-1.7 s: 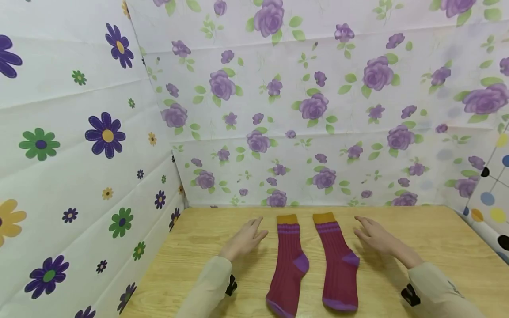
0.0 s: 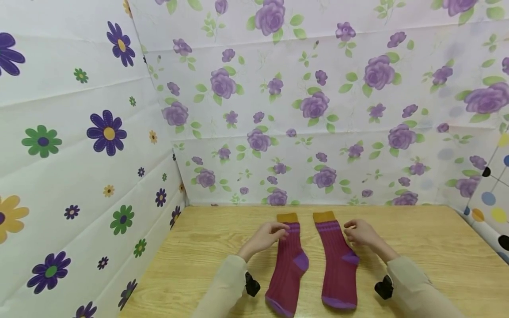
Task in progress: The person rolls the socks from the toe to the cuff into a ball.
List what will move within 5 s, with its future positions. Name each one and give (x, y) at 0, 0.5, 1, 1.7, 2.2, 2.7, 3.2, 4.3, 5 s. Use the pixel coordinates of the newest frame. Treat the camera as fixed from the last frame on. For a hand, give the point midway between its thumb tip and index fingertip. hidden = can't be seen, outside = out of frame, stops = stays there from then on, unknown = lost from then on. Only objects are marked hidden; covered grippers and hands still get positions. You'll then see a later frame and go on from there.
maroon sock with mustard cuff: (338, 260) (338, 260) (338, 260) (337, 258) (338, 257) (336, 254) (334, 252) (327, 248) (318, 249)
left hand: (284, 228) (293, 232) (300, 236) (310, 237) (311, 232) (316, 235) (321, 249) (320, 266) (304, 270)
right hand: (340, 227) (335, 231) (334, 234) (327, 225) (328, 221) (328, 214) (326, 209) (325, 202) (316, 207)

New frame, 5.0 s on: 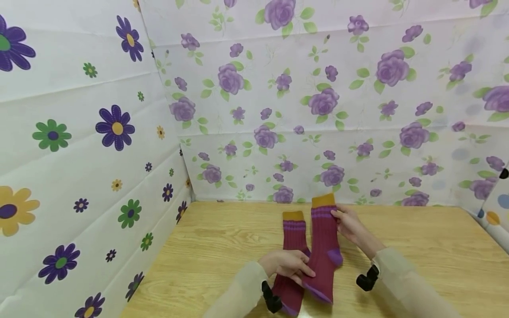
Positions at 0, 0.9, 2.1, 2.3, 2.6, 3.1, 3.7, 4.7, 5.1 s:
maroon sock with mustard cuff: (324, 248) (312, 250) (297, 255) (296, 255) (295, 255) (294, 257) (298, 258) stops
left hand: (309, 270) (298, 272) (278, 278) (279, 280) (271, 276) (269, 278) (276, 278) (285, 270) (286, 264)
right hand: (323, 206) (313, 209) (296, 210) (294, 211) (294, 214) (295, 217) (296, 220) (297, 242) (298, 246)

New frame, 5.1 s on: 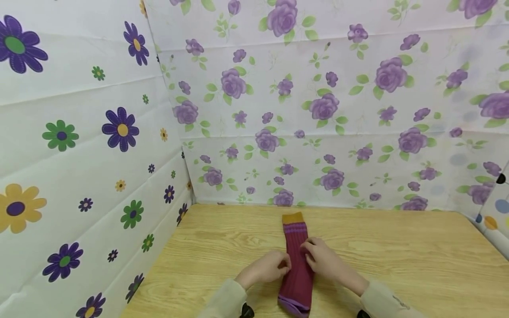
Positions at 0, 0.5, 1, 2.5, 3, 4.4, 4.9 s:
left hand: (287, 267) (285, 266) (284, 267) (287, 295) (287, 297) (288, 301) (290, 294)
right hand: (299, 249) (299, 253) (295, 261) (289, 298) (287, 298) (289, 305) (291, 295)

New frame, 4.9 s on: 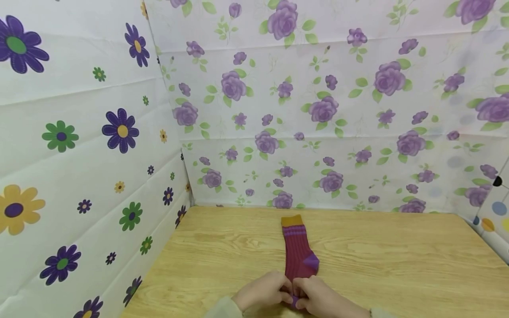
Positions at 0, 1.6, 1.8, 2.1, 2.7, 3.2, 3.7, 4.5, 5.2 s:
maroon sock with mustard cuff: (298, 266) (297, 264) (298, 262) (298, 262) (297, 259) stops
left hand: (290, 296) (286, 290) (286, 292) (285, 293) (289, 294) (289, 294) (288, 289) (287, 285) (286, 279)
right hand: (291, 298) (287, 301) (284, 301) (295, 297) (296, 294) (296, 289) (295, 286) (295, 283) (291, 284)

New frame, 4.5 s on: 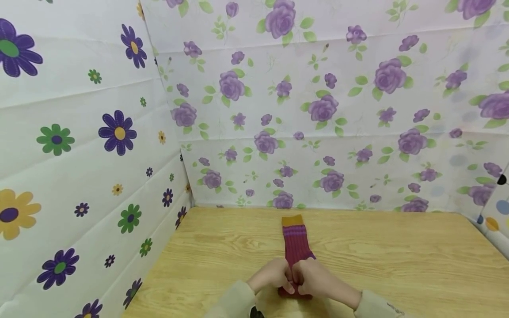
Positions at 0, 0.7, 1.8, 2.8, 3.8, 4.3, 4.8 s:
left hand: (287, 286) (286, 280) (285, 278) (290, 285) (293, 277) (293, 274) (294, 270)
right hand: (295, 284) (291, 286) (298, 282) (297, 278) (298, 277) stops

